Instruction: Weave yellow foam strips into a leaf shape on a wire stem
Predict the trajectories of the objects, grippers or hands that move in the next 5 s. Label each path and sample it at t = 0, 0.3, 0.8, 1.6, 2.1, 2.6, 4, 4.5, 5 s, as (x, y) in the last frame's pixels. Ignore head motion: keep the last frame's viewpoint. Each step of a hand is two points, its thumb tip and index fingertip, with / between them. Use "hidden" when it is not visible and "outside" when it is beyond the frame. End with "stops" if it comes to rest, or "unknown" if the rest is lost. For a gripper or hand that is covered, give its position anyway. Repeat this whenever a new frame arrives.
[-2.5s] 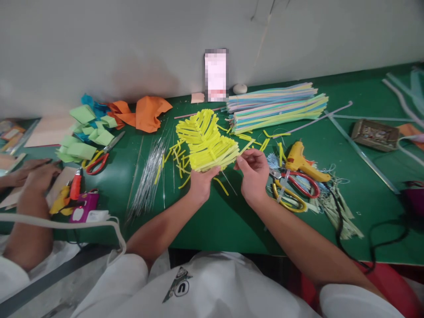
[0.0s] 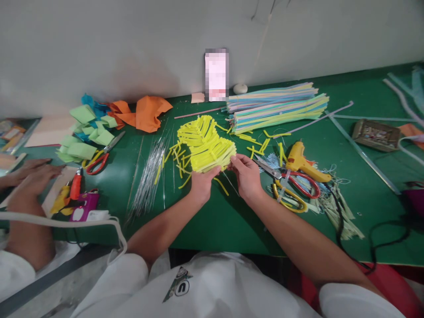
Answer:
yellow woven leaf on wire stem: (206, 145) (206, 145) (205, 144) (204, 143) (204, 143) (226, 146) (225, 138) stops
left hand: (223, 166)/(216, 158) (222, 166)/(215, 156) (220, 165)/(214, 156) (220, 165)/(211, 152) (219, 164)/(212, 153) (217, 166)/(220, 175) (220, 163)/(220, 163) (218, 162)/(215, 170) (219, 171)/(224, 168)
right hand: (231, 156)/(231, 158) (231, 156)/(230, 158) (227, 160)/(228, 159) (225, 162)/(227, 162) (228, 161)/(227, 164) (224, 163)/(215, 162) (226, 163)/(227, 158) (230, 159)/(231, 159) (231, 160)/(233, 162)

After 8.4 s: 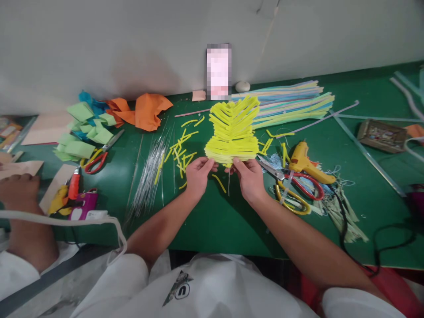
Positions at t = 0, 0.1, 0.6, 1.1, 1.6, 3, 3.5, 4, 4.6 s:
yellow woven leaf on wire stem: (233, 132) (233, 132) (231, 133) (230, 133) (249, 126) (220, 155) (221, 156) (222, 155) (222, 148)
left hand: (214, 158)/(213, 163) (214, 158)/(213, 163) (213, 159)/(211, 163) (221, 162)/(219, 160) (214, 157)/(216, 157) (236, 137)/(241, 131) (236, 134)/(240, 134) (244, 114)/(245, 119) (184, 93)/(193, 91)
right hand: (233, 158)/(232, 157) (233, 158)/(232, 158) (232, 158)/(230, 157) (232, 159)/(229, 157) (242, 156)/(244, 154) (223, 167)/(226, 167) (223, 168)/(225, 167) (225, 167)/(225, 165) (228, 162)/(228, 161)

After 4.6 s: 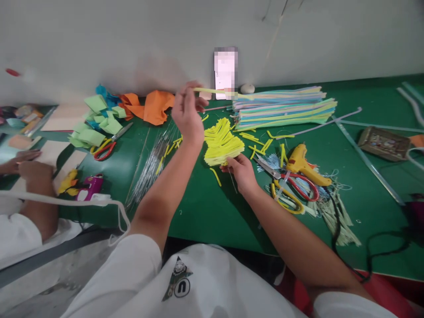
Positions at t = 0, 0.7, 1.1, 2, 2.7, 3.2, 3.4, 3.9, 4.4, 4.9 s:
yellow woven leaf on wire stem: (222, 143) (239, 132) (249, 130) (248, 133) (255, 129) (264, 124) (255, 126) (243, 127) (246, 131) (249, 131)
long yellow strip: (225, 93) (198, 147) (200, 151) (213, 166) (212, 165) (246, 209) (242, 208) (229, 201) (232, 201) (240, 204)
left hand: (189, 88)/(197, 87) (147, 131)/(153, 127) (148, 133)/(153, 131) (180, 144)/(201, 137) (170, 139)/(177, 138) (183, 137)/(189, 138) (226, 168)/(232, 160) (236, 181)/(242, 179) (235, 184)/(241, 181) (242, 188)/(241, 184)
right hand: (227, 157)/(227, 157) (239, 151)/(243, 154) (245, 151)/(248, 152) (245, 148)/(250, 154) (252, 145)/(257, 153) (257, 142)/(261, 150) (250, 144)/(252, 149) (238, 147)/(242, 152) (241, 147)/(245, 153) (243, 148)/(248, 153)

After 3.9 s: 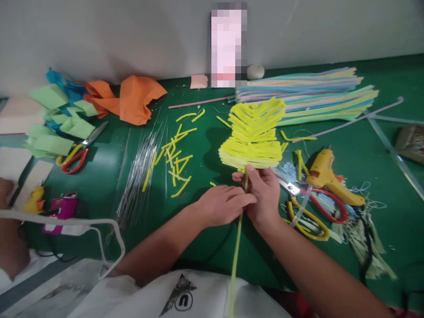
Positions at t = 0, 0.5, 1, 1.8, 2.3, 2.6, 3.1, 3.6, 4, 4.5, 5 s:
yellow woven leaf on wire stem: (254, 135) (257, 139) (263, 140) (257, 138) (246, 138) (240, 137) (232, 141) (241, 139) (239, 144) (247, 139) (247, 141)
long yellow strip: (238, 238) (242, 236) (254, 245) (159, 181) (178, 163) (174, 163) (176, 165) (170, 170) (181, 169) (173, 171) (168, 174)
left hand: (244, 205)/(252, 201) (242, 206)/(249, 202) (254, 219)/(251, 211) (199, 165)/(211, 169) (216, 165)/(213, 162) (224, 169)/(223, 168) (224, 170)/(224, 172) (231, 175)/(228, 172) (234, 177)/(229, 172) (229, 175)/(219, 171) (221, 170)/(211, 160)
right hand: (248, 164)/(252, 168) (252, 163)/(256, 167) (255, 165)/(259, 168) (255, 169)/(257, 167) (251, 168)/(253, 170) (241, 172)/(243, 172) (242, 173)/(243, 175) (245, 174)/(246, 175) (247, 174)/(248, 177) (250, 175)/(258, 180) (250, 173)/(258, 179)

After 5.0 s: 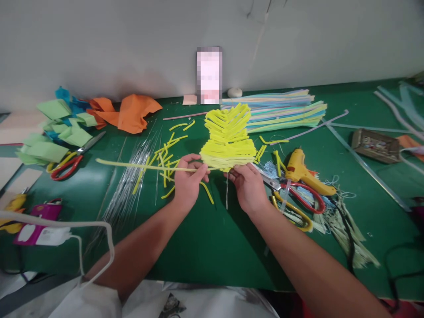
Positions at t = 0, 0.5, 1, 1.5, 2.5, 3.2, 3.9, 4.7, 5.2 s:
yellow woven leaf on wire stem: (228, 138) (227, 136) (230, 139) (224, 145) (220, 143) (223, 141) (216, 142) (213, 142) (217, 145)
long yellow strip: (159, 168) (163, 179) (157, 181) (170, 165) (167, 174) (174, 168) (162, 177) (156, 181) (153, 178)
left hand: (208, 164)/(199, 157) (216, 168)/(216, 169) (215, 169)/(215, 172) (213, 167)/(215, 171) (213, 168)/(219, 167) (213, 166)/(217, 166) (215, 169)/(212, 159) (213, 169)/(209, 166) (212, 169)/(208, 163)
right hand: (233, 166)/(241, 171) (229, 168)/(230, 166) (227, 171)/(229, 159) (223, 170)/(226, 155) (226, 168)/(229, 162) (227, 169)/(229, 163) (228, 164)/(235, 166) (225, 170)/(224, 168) (223, 175)/(221, 174)

